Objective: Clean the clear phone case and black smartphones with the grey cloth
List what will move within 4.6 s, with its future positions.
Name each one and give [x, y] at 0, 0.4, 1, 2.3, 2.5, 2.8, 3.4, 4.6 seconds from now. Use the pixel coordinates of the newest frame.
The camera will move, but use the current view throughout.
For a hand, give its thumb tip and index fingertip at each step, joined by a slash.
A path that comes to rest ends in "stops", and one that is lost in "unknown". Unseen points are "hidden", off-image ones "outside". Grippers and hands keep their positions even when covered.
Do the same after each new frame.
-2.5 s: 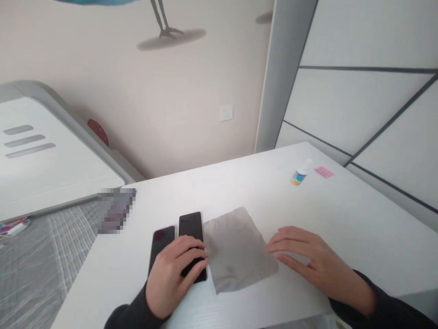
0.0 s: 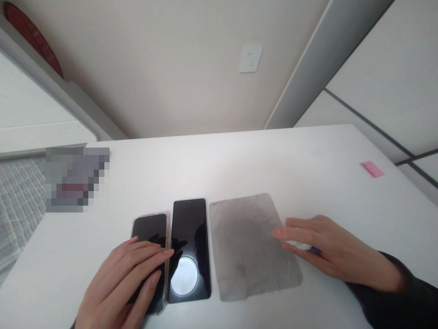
small white spray bottle with blue and yellow label: [302, 245] [307, 232] [371, 173] stops
grey cleaning cloth: [253, 246] [253, 246] [253, 246] [253, 246] [253, 246] [252, 245] [250, 264] [185, 256]
black smartphone: [190, 249] [190, 249] [179, 248] [176, 254] [176, 254] [176, 254] [195, 259] [196, 267]
left hand: [145, 273]/[167, 259] [143, 268]/[161, 254] [155, 278]/[165, 252] unknown
right hand: [289, 241]/[269, 235] [292, 226]/[277, 215] [350, 171]/[366, 171] [267, 222]/[263, 205] [239, 231]/[240, 195] [247, 216]/[247, 204] [254, 284]/[242, 268] [199, 308]/[179, 254]

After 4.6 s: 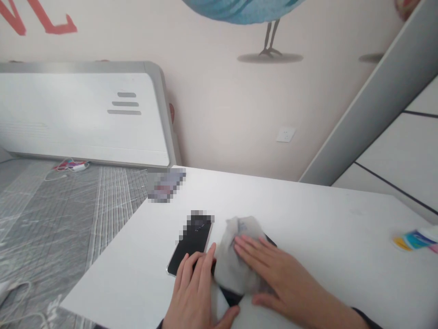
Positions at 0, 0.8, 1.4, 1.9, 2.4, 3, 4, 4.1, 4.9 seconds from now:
grey cleaning cloth: [237, 256] [248, 248] [250, 245] [238, 276] [242, 252] [241, 264] [246, 267] [250, 266] [241, 266]
black smartphone: [244, 271] [236, 269] [239, 270] [250, 251] [237, 271] [238, 275] [237, 267] [243, 264] [255, 248]
left hand: [221, 299]/[213, 249] [217, 290]/[214, 247] [221, 290]/[214, 246] [220, 293]/[217, 247] [223, 292]/[216, 247] [229, 302]/[218, 252] [232, 295]/[223, 251] [232, 293]/[224, 250] [231, 292]/[220, 248]
right hand: [246, 312]/[233, 253] [243, 308]/[232, 250] [246, 313]/[237, 248] outside/[229, 264] [244, 320]/[233, 252] outside/[231, 258] [245, 272]/[241, 250] [244, 276]/[231, 260] outside/[230, 254]

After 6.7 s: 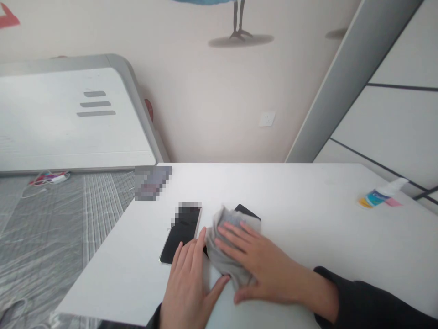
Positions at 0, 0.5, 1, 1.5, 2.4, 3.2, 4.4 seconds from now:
grey cleaning cloth: [231, 245] [230, 253] [230, 251] [233, 255] [234, 254] [236, 256] [225, 261]
black smartphone: [237, 232] [237, 227] [238, 226] [242, 221] [252, 231] stops
left hand: [223, 271]/[206, 232] [224, 272]/[206, 232] [221, 273]/[206, 234] [205, 271]/[210, 242] [222, 275]/[248, 247] [224, 272]/[252, 245] [215, 278]/[237, 246]
right hand: [233, 305]/[215, 239] [233, 312]/[212, 247] [231, 305]/[211, 256] [253, 234]/[235, 208] [263, 248]/[249, 222] [262, 244]/[245, 220] [266, 249]/[245, 219]

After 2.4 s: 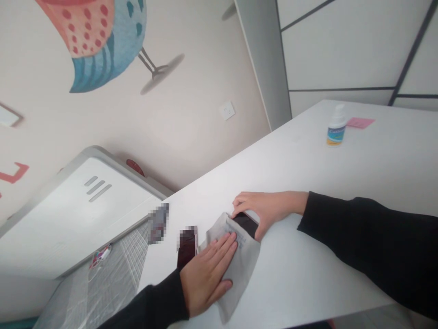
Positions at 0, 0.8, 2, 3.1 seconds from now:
grey cleaning cloth: [233, 259] [234, 259] [227, 268] [231, 204]
black smartphone: [242, 229] [241, 229] [238, 232] [236, 199]
left hand: [230, 282]/[239, 247] [231, 278]/[241, 244] [226, 288]/[231, 251] [238, 210]/[219, 185]
right hand: [257, 240]/[236, 222] [256, 236]/[233, 222] [256, 241]/[232, 221] [231, 201]/[223, 193]

